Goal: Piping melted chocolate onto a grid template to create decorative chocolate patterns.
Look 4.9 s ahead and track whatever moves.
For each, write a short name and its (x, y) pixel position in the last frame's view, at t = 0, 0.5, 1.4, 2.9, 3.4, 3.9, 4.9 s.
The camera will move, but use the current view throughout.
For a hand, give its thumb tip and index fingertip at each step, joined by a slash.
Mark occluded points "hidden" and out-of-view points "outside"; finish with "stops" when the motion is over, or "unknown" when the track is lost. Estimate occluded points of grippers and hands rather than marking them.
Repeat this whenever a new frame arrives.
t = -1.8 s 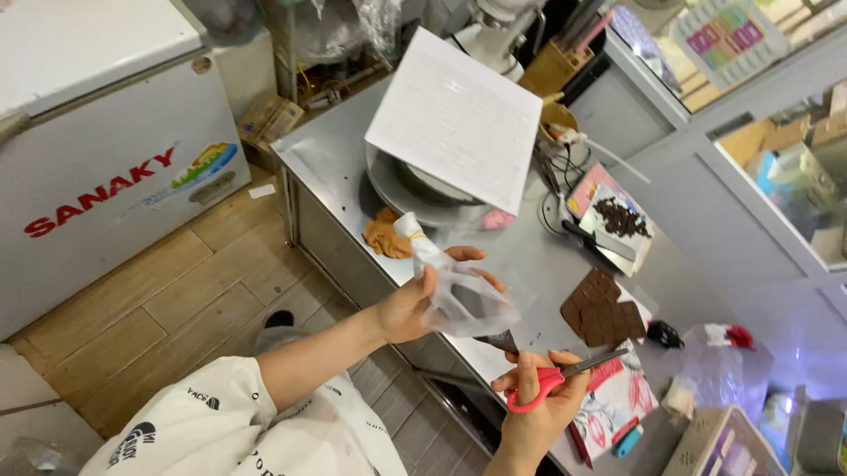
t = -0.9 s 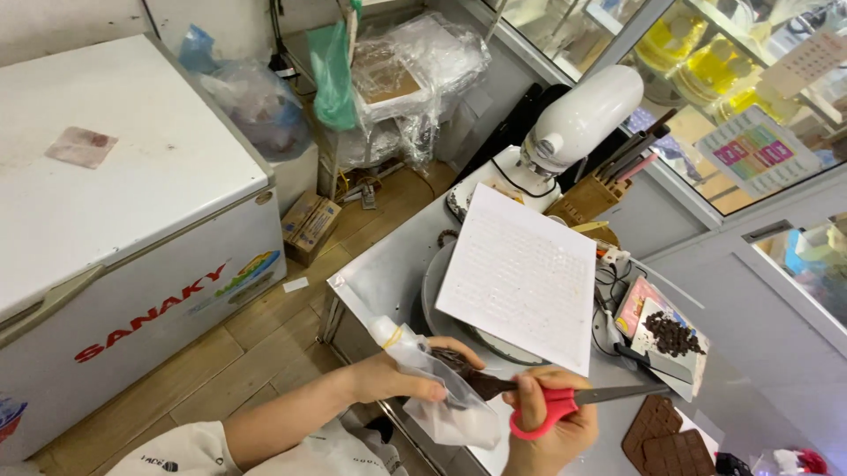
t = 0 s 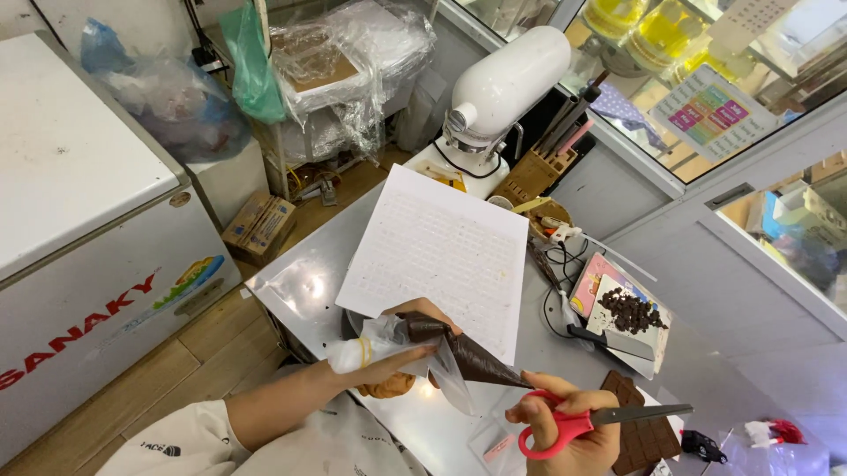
piping bag of melted chocolate: (450, 349) (456, 344) (454, 325) (563, 371) hidden hidden (565, 367)
red-handled scissors: (582, 420) (578, 405) (539, 392) hidden hidden (583, 425) (583, 425)
left hand: (437, 343)/(451, 334) (438, 364)/(469, 306) (421, 339)/(449, 304) (542, 420)/(575, 384) unknown
right hand: (534, 395)/(568, 401) (531, 373)/(564, 388) (508, 430)/(516, 357) unknown

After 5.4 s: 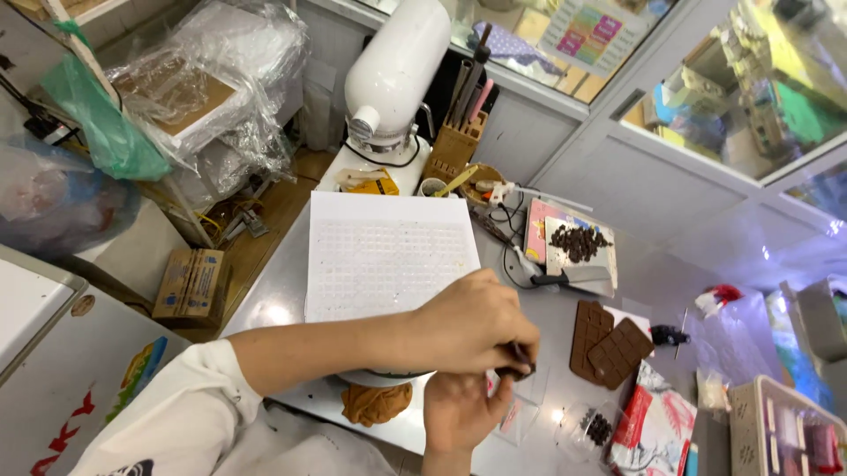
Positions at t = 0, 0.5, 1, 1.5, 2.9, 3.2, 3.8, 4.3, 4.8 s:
piping bag of melted chocolate: (511, 364) (487, 392) (416, 376) (393, 342) (359, 347) (359, 349) (357, 351) (364, 351) (375, 353)
left hand: (521, 371)/(520, 360) (451, 400)/(456, 387) (365, 383)/(372, 354) (312, 322)/(307, 302) stops
right hand: (519, 383)/(491, 349) (532, 418)/(521, 361) (477, 349)/(459, 347) (427, 303)/(410, 328) (388, 317)/(378, 336) (388, 319)/(378, 339) (386, 322)/(376, 341) (395, 320)/(383, 340) (409, 320)/(396, 342)

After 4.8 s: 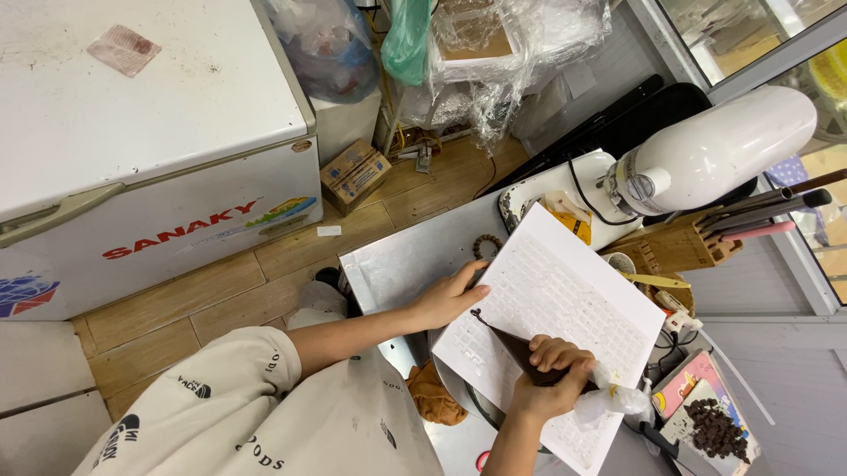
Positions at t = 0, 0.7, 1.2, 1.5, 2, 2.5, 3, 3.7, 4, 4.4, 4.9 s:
piping bag of melted chocolate: (537, 364) (549, 372) (549, 371) (545, 374) (542, 380) (543, 381) (545, 376) (550, 377) (542, 366) (540, 363) (536, 360)
right hand: (598, 363)/(562, 369) (608, 374)/(572, 377) (608, 375)/(573, 377) (606, 376)/(570, 381) (604, 384)/(566, 387) (604, 383)/(567, 387) (605, 377)/(570, 382) (610, 380)/(575, 385) (596, 362)/(562, 370) (597, 359)/(563, 368) (591, 360)/(557, 366)

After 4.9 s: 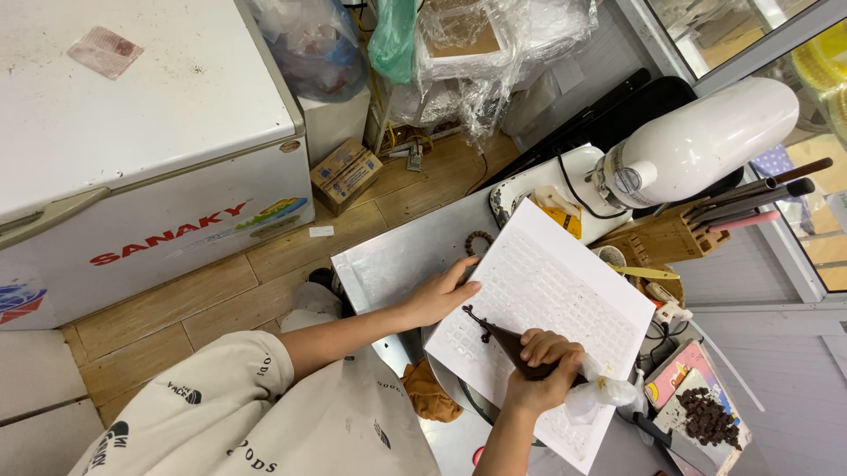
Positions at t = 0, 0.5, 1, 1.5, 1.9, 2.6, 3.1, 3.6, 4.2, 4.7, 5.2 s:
piping bag of melted chocolate: (531, 357) (526, 352) (523, 356) (520, 360) (516, 365) (509, 372) (502, 364) (504, 368) (510, 357) (515, 351) (508, 350)
right hand: (585, 355)/(551, 363) (580, 349)/(548, 357) (576, 348)/(545, 358) (573, 353)/(543, 365) (571, 357)/(537, 370) (560, 360)/(529, 374) (549, 352)/(520, 365) (552, 356)/(521, 371) (559, 349)/(529, 362) (565, 345)/(533, 355) (555, 341)/(525, 354)

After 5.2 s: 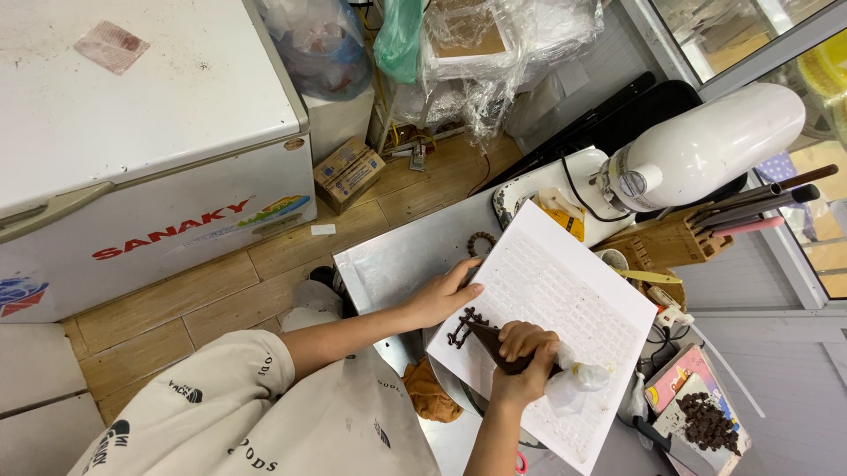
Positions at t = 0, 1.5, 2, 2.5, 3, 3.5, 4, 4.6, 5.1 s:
piping bag of melted chocolate: (510, 352) (523, 371) (532, 377) (535, 377) (532, 378) (527, 382) (523, 378) (517, 372) (515, 376)
right hand: (557, 342)/(527, 356) (571, 357)/(544, 373) (580, 363)/(552, 378) (584, 364)/(556, 380) (579, 364)/(552, 380) (570, 365)/(547, 381) (562, 361)/(540, 379) stops

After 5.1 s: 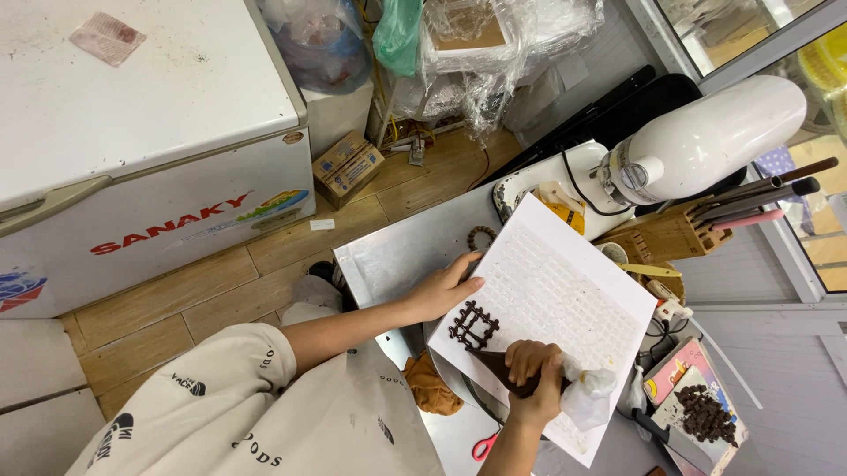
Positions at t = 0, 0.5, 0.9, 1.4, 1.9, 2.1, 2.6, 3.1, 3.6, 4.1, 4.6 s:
piping bag of melted chocolate: (516, 373) (524, 363) (530, 355) (528, 355) (519, 347) (527, 354) (535, 363) (532, 373) (531, 380) (526, 380) (531, 373)
right hand: (557, 356)/(535, 373) (571, 347)/(545, 363) (575, 339)/(550, 358) (568, 337)/(548, 356) (559, 329)/(539, 347) (570, 337)/(548, 355) (581, 347)/(557, 364) (574, 358)/(550, 375) (571, 365)/(550, 381) (565, 364)/(544, 381) (575, 360)/(551, 376)

